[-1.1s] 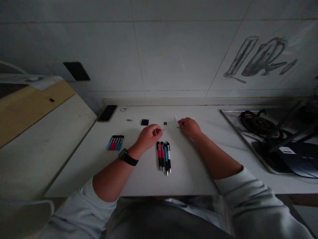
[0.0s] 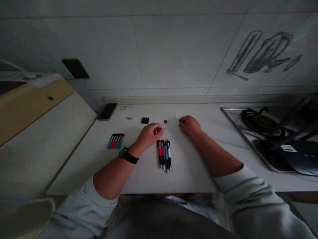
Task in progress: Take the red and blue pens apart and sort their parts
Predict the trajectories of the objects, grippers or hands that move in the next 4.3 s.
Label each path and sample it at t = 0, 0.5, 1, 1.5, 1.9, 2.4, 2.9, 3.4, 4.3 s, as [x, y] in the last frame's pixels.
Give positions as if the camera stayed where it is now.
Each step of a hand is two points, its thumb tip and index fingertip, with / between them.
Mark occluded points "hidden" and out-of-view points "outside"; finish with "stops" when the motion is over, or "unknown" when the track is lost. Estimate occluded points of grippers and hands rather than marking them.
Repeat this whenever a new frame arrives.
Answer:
black pen grip section: hidden hidden hidden hidden hidden hidden [155, 125] [159, 131] [164, 126]
small metal spring: [164, 129] [162, 122] [163, 113] [168, 121] [168, 121] [168, 121] [167, 122] hidden hidden
left hand: [162, 131]/[162, 132] [160, 125]/[159, 125] [156, 122]/[157, 121] [156, 122]/[156, 122] [156, 121]/[156, 121] [156, 121]/[156, 122] [159, 127]/[157, 121] [165, 134]/[165, 124] [159, 125]/[159, 128]
right hand: [181, 122]/[180, 121] [166, 122]/[164, 120] [163, 112]/[163, 113] [169, 120]/[168, 121] [171, 120]/[169, 120] [170, 120]/[168, 121] [166, 116]/[166, 119] [164, 129]/[166, 134] [168, 124]/[169, 131]

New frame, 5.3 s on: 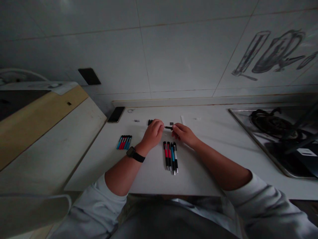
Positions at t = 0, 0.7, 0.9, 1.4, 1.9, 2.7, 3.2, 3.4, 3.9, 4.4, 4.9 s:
black pen grip section: [169, 127] [172, 124] [172, 125] [171, 126] [171, 126] [172, 127] [172, 126] [172, 127] [171, 125] [156, 122] [155, 122]
silver pen tip: [163, 127] [146, 116] [142, 119] hidden hidden hidden hidden [140, 121] [140, 121] hidden hidden
left hand: [163, 126]/[164, 129] [144, 117]/[144, 117] [139, 119]/[140, 119] [140, 120]/[142, 121] [139, 121]/[140, 121] [138, 122]/[140, 121] [149, 122]/[152, 116] [164, 129]/[169, 121] [168, 129]/[173, 120] [155, 126]/[157, 120] [155, 127]/[156, 121]
right hand: [172, 127]/[172, 131] [175, 127]/[175, 125] [175, 127]/[174, 125] [175, 128]/[174, 126] [175, 128]/[174, 126] [174, 128]/[174, 126] [174, 127]/[174, 125] [174, 127]/[174, 124] [175, 126]/[176, 119] [168, 136]/[165, 134] [168, 136]/[166, 135]

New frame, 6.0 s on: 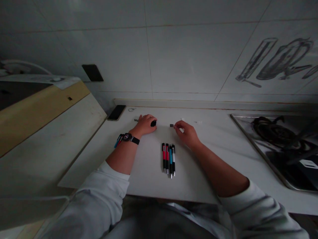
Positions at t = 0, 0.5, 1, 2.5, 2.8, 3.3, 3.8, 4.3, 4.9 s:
white pen barrel with black clip: [173, 157] [173, 157] [173, 157] [173, 157] [173, 157] [175, 156] [183, 149] [178, 126] [173, 128]
black pen grip section: [174, 167] [174, 167] [174, 167] [174, 167] [174, 167] [174, 166] [191, 157] [170, 134] [163, 127]
small white clicker piece: [175, 126] [209, 109] [202, 121] [203, 121] hidden hidden hidden hidden hidden
left hand: [155, 127]/[157, 121] [159, 123]/[161, 118] [165, 134]/[168, 131] [163, 136]/[167, 133] [163, 134]/[167, 130] [163, 134]/[166, 131] [164, 134]/[167, 131] [169, 133]/[169, 132] [164, 129]/[164, 127]
right hand: [176, 128]/[174, 128] [209, 110]/[209, 109] [205, 122]/[203, 122] [205, 123]/[204, 120] [192, 122]/[192, 121] [175, 147]/[172, 144] [178, 143]/[176, 141] [182, 121]/[182, 119] [176, 129]/[174, 128]

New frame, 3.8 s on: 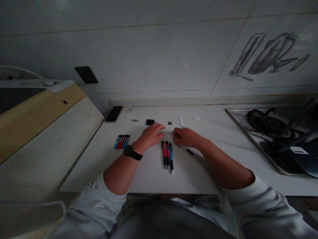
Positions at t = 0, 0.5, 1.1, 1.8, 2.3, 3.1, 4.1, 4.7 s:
white pen barrel with black clip: [182, 145] [176, 123] [171, 126] [171, 127] [172, 127] [172, 130] [174, 131] [177, 130]
black pen grip section: [190, 152] [169, 131] [162, 125] [163, 126] [163, 126] [164, 128] [165, 129] [159, 129]
right hand: [177, 140]/[175, 138] [180, 118]/[180, 116] [174, 127]/[172, 125] [173, 128]/[171, 128] [173, 129]/[173, 129] [172, 131]/[172, 130] [171, 134]/[171, 131] [178, 133]/[176, 134]

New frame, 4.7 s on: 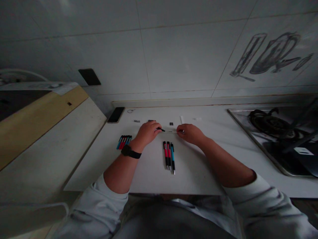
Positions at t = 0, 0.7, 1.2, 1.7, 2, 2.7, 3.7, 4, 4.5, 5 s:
white pen barrel with black clip: [178, 131] [179, 134] [178, 133] [177, 132] [177, 131] [182, 130] [172, 131] [169, 126] [165, 132] [165, 130]
left hand: [161, 131]/[161, 129] [159, 132]/[163, 131] [161, 133]/[164, 133] [164, 133]/[165, 133] [163, 132]/[164, 132] [163, 132]/[164, 133] [171, 136]/[170, 133] [163, 128]/[164, 126] [164, 132]/[166, 131] [164, 130]/[167, 128]
right hand: [179, 133]/[178, 134] [178, 134]/[177, 135] [177, 133]/[176, 134] [176, 133]/[174, 134] [176, 134]/[174, 133] [181, 133]/[179, 130] [174, 124]/[175, 125] [174, 129]/[173, 127] [177, 136]/[173, 136] [176, 136]/[174, 136]

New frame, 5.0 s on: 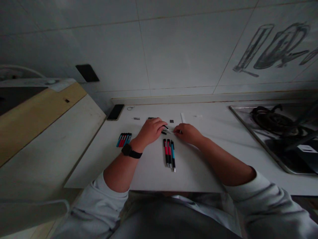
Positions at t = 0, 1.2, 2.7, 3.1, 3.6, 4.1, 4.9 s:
white pen barrel with black clip: [165, 127] [134, 140] hidden hidden hidden hidden hidden
left hand: [164, 128]/[167, 126] [137, 134]/[136, 133] [153, 127]/[153, 127] [163, 133]/[161, 134] [161, 132]/[160, 133] [158, 128]/[158, 128] [161, 130]/[161, 128]
right hand: [176, 134]/[174, 133] [175, 132]/[172, 132] [206, 105]/[207, 105] [205, 116]/[204, 115] [204, 117]/[203, 116] [207, 115]/[206, 112] [177, 130]/[177, 132]

